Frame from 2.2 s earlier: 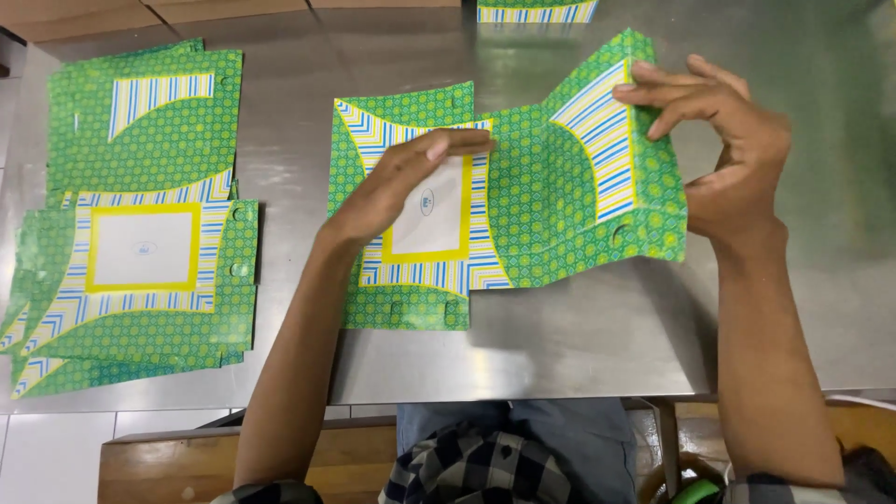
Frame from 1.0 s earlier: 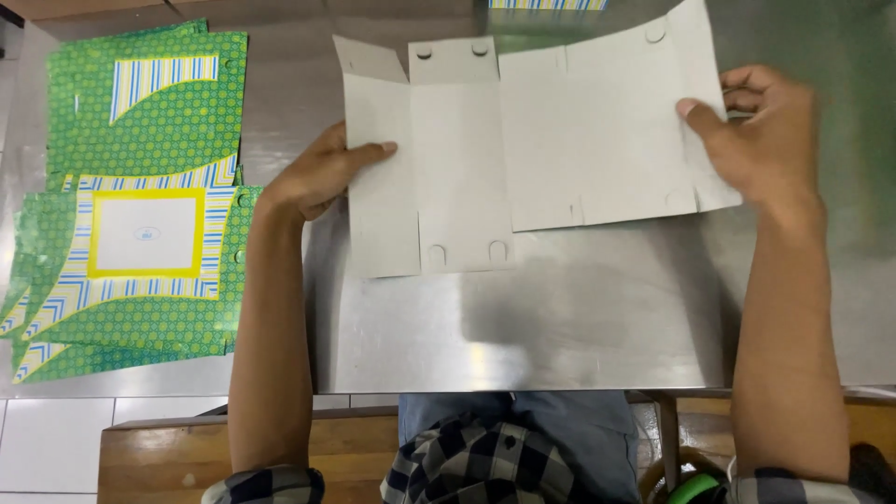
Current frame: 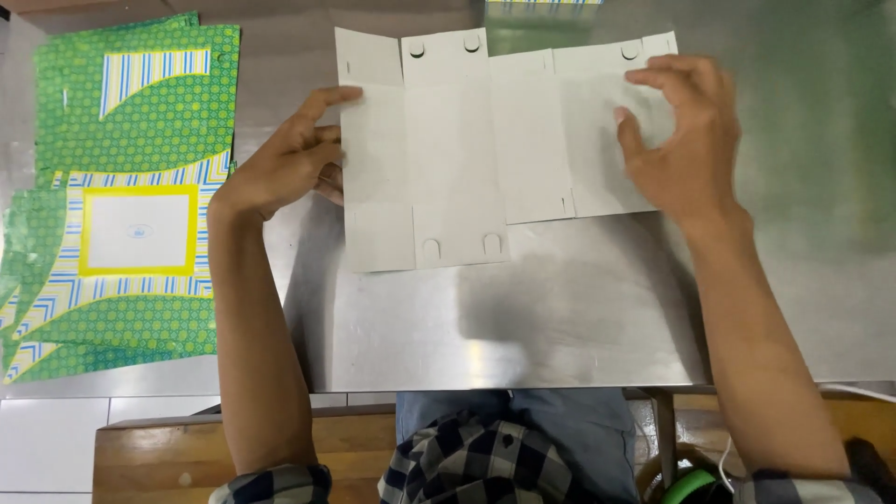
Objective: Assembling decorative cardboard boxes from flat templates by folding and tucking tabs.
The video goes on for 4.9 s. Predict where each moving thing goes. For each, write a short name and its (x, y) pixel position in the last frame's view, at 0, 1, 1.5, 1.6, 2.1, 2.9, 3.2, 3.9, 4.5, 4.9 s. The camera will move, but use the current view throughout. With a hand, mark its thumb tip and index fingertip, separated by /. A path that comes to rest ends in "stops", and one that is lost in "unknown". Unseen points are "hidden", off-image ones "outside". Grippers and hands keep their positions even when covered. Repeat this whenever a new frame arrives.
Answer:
green patterned cardboard box template with white inside: (507, 140) (520, 131) (550, 98) (554, 97) (563, 97) (572, 104) (571, 101) (565, 105) (567, 108) (597, 157)
left hand: (342, 155)/(363, 97) (418, 145)/(399, 143) (468, 143)/(474, 140) (472, 148)/(478, 142) (503, 168)/(500, 173) (517, 180)/(519, 177) (516, 178)/(515, 179) (517, 179)/(519, 180) (528, 209)/(530, 180) (541, 263)/(555, 242)
right hand: (625, 116)/(627, 84) (506, 250)/(522, 198) (511, 198)/(497, 203) (532, 179)/(513, 176) (536, 168)/(531, 185) (528, 179)/(528, 199) (534, 174)/(532, 187) (536, 169)/(526, 186) (539, 195)/(534, 165) (549, 237)/(534, 248)

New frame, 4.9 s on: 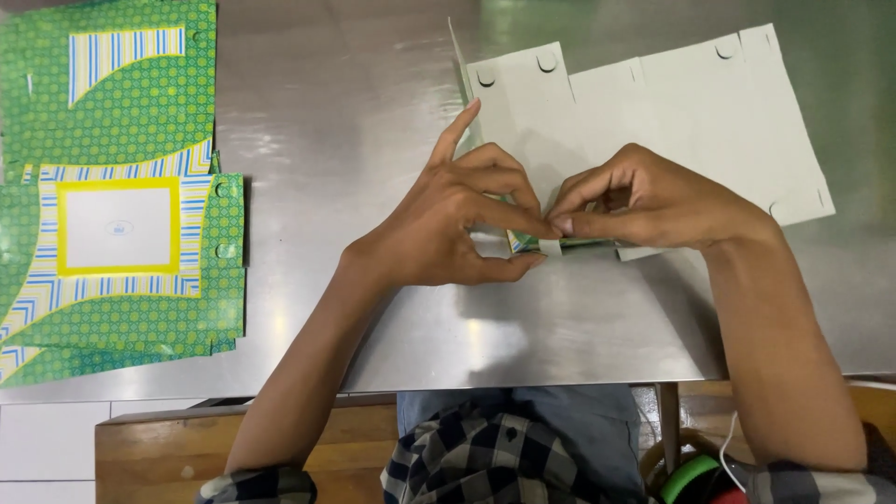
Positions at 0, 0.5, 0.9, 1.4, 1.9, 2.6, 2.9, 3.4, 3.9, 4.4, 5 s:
green patterned cardboard box template with white inside: (609, 143) (607, 152) (612, 152) (616, 148) (617, 142) (556, 104) (555, 86) (552, 86) (543, 99) (541, 107) (549, 111)
left hand: (547, 259)/(562, 237) (538, 278)/(549, 257) (538, 296)/(544, 263) (554, 261)/(551, 243) (544, 237)/(551, 233) (506, 181)/(510, 138) (498, 152)/(511, 147) (517, 165)/(529, 165) (540, 180)/(549, 184) (545, 177)/(552, 184) (553, 186)/(560, 191)
right hand: (555, 230)/(539, 242) (551, 254)/(552, 262) (550, 253)/(556, 264) (561, 219)/(566, 242) (549, 201)/(541, 221) (586, 224)/(559, 147) (593, 161)/(586, 153) (612, 129)/(616, 113) (568, 159)/(552, 145) (574, 160)/(557, 151) (577, 166)/(558, 158)

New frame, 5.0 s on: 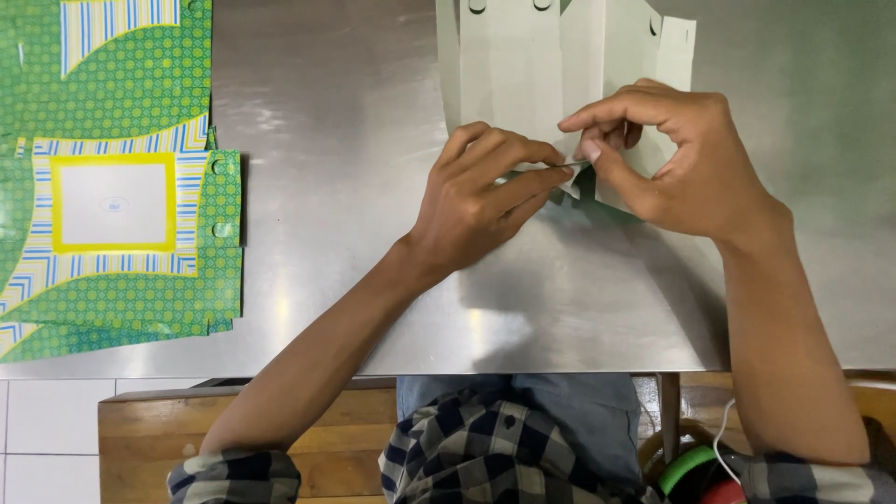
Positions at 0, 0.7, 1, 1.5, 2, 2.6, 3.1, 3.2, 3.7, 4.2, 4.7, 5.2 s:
green patterned cardboard box template with white inside: (557, 87) (579, 109) (578, 115) (566, 114) (573, 121) (560, 164) (540, 138) (522, 133) (534, 137) (522, 111) (526, 80) (515, 76)
left hand: (559, 167)/(566, 173) (562, 185)/(583, 198) (554, 185)/(579, 188) (553, 186)/(560, 191) (557, 182)/(568, 186) (427, 81)/(439, 50) (406, 105)/(405, 94) (389, 67)/(389, 62) (535, 242)/(540, 162) (497, 169)/(493, 163) (527, 184)/(507, 191) (523, 202)/(516, 184)
right hand: (586, 147)/(565, 137) (593, 194)/(597, 205) (585, 187)/(588, 200) (565, 166)/(581, 180) (586, 116)/(598, 126) (565, 185)/(556, 176) (530, 120)/(534, 82) (528, 118)/(520, 75) (678, 147)/(610, 141) (657, 182)/(628, 169) (667, 141)/(646, 118) (659, 148)/(642, 123)

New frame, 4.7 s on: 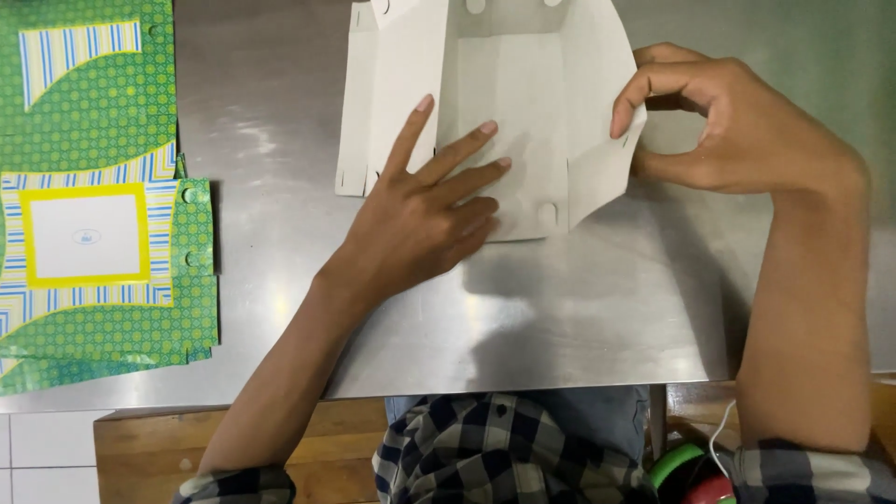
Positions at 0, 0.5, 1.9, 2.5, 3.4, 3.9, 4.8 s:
green patterned cardboard box template with white inside: (490, 105) (481, 98) (446, 89) (390, 96) (397, 112) (388, 111) (391, 122)
left hand: (497, 207)/(477, 215) (495, 223)/(489, 205) (512, 183)/(500, 134) (436, 132)/(433, 115) (465, 166)/(480, 152) (459, 162)/(474, 143) (492, 194)/(487, 144)
right hand: (634, 161)/(611, 140) (628, 166)/(610, 141) (543, 157)/(543, 135) (474, 251)/(475, 182) (518, 160)/(504, 178) (502, 148)/(492, 170) (520, 145)/(506, 144)

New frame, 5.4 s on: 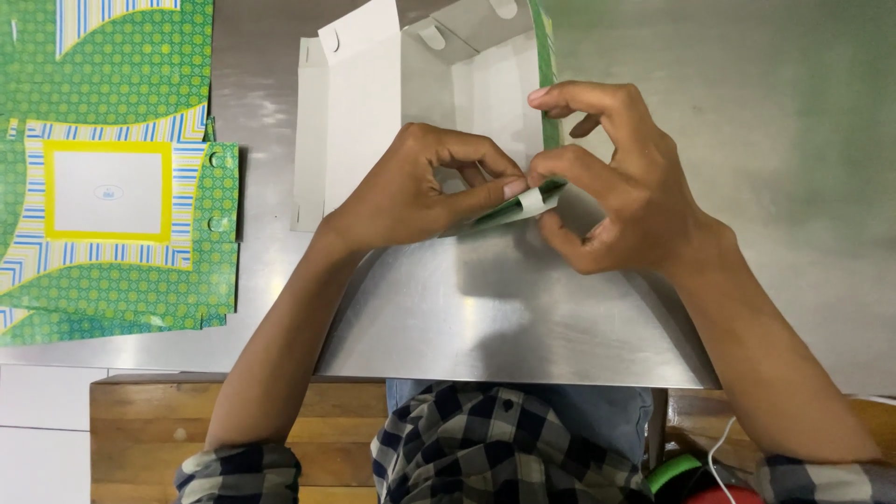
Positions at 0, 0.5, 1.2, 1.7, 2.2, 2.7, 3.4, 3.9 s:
green patterned cardboard box template with white inside: (441, 112) (455, 108) (510, 85) (510, 71) (506, 54) (492, 89) (502, 74) (501, 70)
left hand: (526, 188)/(532, 190) (531, 174)/(527, 180) (470, 225)/(479, 181) (476, 158)/(491, 153) (455, 103)/(451, 91) (495, 160)/(513, 148) (491, 145)/(518, 129) (499, 152)/(526, 133)
right hand: (551, 192)/(538, 174) (550, 190)/(544, 181) (622, 156)/(632, 141) (543, 149)/(547, 145) (605, 129)/(602, 128) (510, 169)/(522, 180) (543, 148)/(541, 171) (531, 143)/(526, 168)

